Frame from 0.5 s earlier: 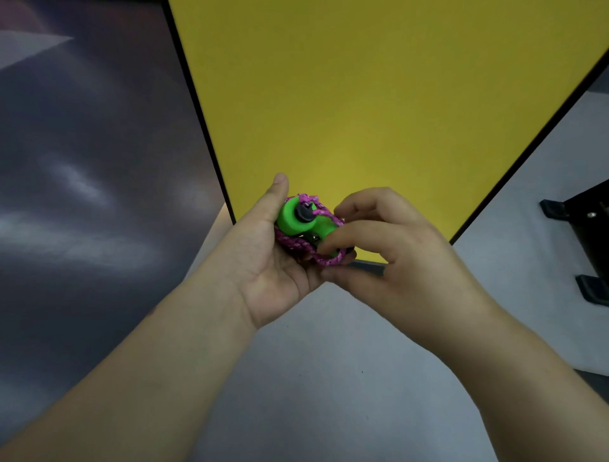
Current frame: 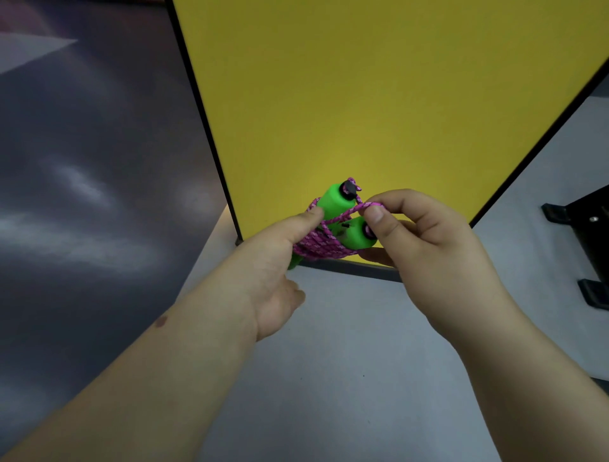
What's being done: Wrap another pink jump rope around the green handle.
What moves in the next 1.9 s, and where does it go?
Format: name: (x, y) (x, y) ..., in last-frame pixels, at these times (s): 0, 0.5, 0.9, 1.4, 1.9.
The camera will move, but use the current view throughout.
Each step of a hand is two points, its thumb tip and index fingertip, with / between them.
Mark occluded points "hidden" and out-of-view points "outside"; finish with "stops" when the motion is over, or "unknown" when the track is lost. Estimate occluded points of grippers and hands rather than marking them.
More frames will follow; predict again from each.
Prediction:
pink jump rope with green handles: (329, 231) (343, 241) (339, 133) hidden hidden
left hand: (332, 200)/(309, 213) (339, 210)/(351, 196) (333, 81)/(349, 72) unknown
right hand: (369, 204)/(359, 213) (366, 207)/(350, 215) (364, 75)/(353, 81) unknown

